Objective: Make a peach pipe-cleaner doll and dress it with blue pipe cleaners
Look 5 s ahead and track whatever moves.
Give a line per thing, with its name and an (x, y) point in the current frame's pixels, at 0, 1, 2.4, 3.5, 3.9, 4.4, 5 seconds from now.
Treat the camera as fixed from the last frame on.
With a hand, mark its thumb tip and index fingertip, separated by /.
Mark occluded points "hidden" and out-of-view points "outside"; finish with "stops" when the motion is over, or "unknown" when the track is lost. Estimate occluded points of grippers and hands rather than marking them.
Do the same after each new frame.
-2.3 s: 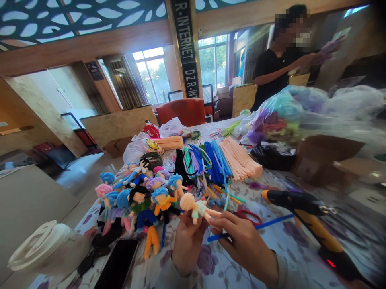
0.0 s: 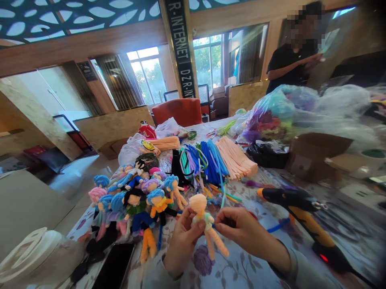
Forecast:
peach pipe-cleaner doll with pale green top: (204, 221) (199, 237) (200, 215) stops
dark blue pipe cleaner: (270, 230) (265, 236) (236, 232) (233, 231) (266, 231) (263, 230) (260, 228)
left hand: (205, 221)/(203, 211) (209, 233)/(201, 234) (204, 220)/(201, 205) (203, 216)/(201, 214) (205, 218)/(203, 216) (204, 218)/(203, 213) (209, 221)/(206, 217)
right hand: (216, 224)/(217, 232) (215, 242)/(217, 252) (220, 224)/(222, 233) (214, 220)/(216, 227) (214, 220)/(215, 228) (213, 220)/(213, 225) (213, 224)/(212, 229)

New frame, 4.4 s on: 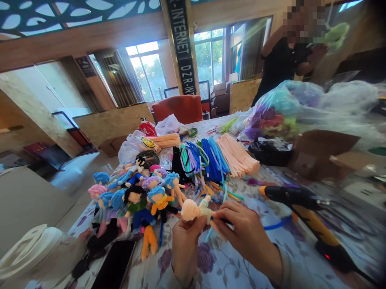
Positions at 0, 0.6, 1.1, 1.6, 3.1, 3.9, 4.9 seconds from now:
dark blue pipe cleaner: (267, 228) (263, 227) (264, 225) (267, 217) (269, 226) (266, 229) (264, 235)
left hand: (205, 216)/(204, 211) (210, 219)/(208, 214) (208, 219)/(203, 208) (213, 220)/(204, 208) (216, 229)/(209, 202) unknown
right hand: (215, 217)/(214, 223) (214, 222)/(214, 227) (220, 224)/(214, 225) (220, 220)/(219, 226) (214, 220)/(220, 224) (215, 219)/(220, 224) (212, 226)/(217, 234)

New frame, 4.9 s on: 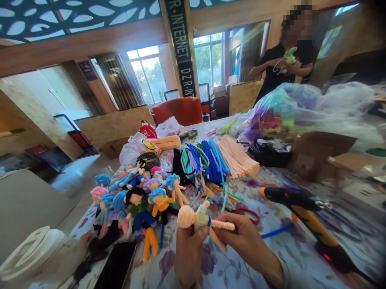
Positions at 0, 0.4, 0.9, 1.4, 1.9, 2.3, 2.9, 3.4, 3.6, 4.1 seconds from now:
peach pipe-cleaner doll with pale green top: (202, 218) (195, 213) (200, 216) (203, 216) (204, 217) (205, 217) (204, 222) (204, 221) (204, 223) (204, 218)
dark blue pipe cleaner: (264, 235) (235, 228) (262, 228) (265, 226) (266, 226) (266, 227) (276, 236) (214, 228) (213, 229) (274, 238)
left hand: (209, 224)/(205, 218) (201, 218)/(202, 218) (205, 223)/(203, 220) (207, 225)/(205, 220) (212, 223)/(209, 215) (215, 223)/(210, 210) (214, 232)/(211, 217) (213, 232)/(210, 218) (213, 236)/(210, 216) (212, 228)/(208, 222)
right hand: (213, 227)/(217, 235) (222, 228)/(226, 227) (213, 227)/(210, 228) (216, 218)/(215, 222) (217, 217)/(217, 222) (217, 218)/(217, 224) (216, 220)/(218, 228) (213, 223)/(217, 227) (212, 223)/(217, 228) (211, 219)/(215, 223)

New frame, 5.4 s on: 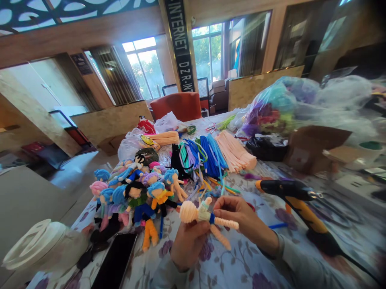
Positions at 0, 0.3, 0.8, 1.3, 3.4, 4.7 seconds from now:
peach pipe-cleaner doll with pale green top: (204, 214) (205, 220) (206, 219) (199, 212) (190, 206) (196, 208)
dark blue pipe cleaner: (271, 227) (270, 226) (258, 214) (233, 215) (214, 214) (264, 235)
left hand: (212, 223)/(210, 218) (217, 230)/(208, 228) (216, 231)/(209, 215) (206, 220)/(204, 211) (196, 208)/(192, 208) (205, 210)/(203, 198)
right hand: (212, 211)/(216, 215) (214, 221)/(216, 220) (217, 221)/(217, 223) (215, 217)/(212, 216) (217, 211)/(223, 212) (213, 218)/(212, 220)

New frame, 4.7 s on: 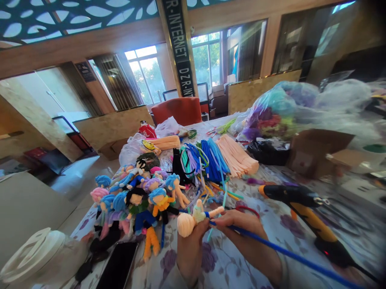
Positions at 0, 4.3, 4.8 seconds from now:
peach pipe-cleaner doll with pale green top: (199, 215) (181, 213) (180, 218)
dark blue pipe cleaner: (271, 245) (205, 185) (190, 222)
left hand: (208, 217)/(206, 205) (193, 221)/(186, 218) (193, 225)/(188, 225)
right hand: (217, 226)/(216, 228) (204, 203)/(201, 211) (191, 216)/(193, 218)

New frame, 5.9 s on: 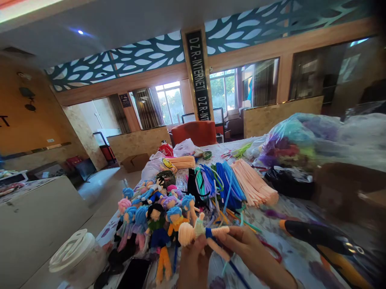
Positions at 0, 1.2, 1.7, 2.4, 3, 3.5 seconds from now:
peach pipe-cleaner doll with pale green top: (200, 230) (210, 234) (212, 226) (204, 227) (212, 227) (206, 228)
dark blue pipe cleaner: (235, 270) (232, 272) (267, 265) (267, 248) (262, 240) (246, 225)
right hand: (217, 233)/(217, 248) (220, 235)/(221, 236) (224, 234)/(221, 233) (217, 248)/(213, 240) (221, 234)/(222, 249) (219, 231)/(217, 237)

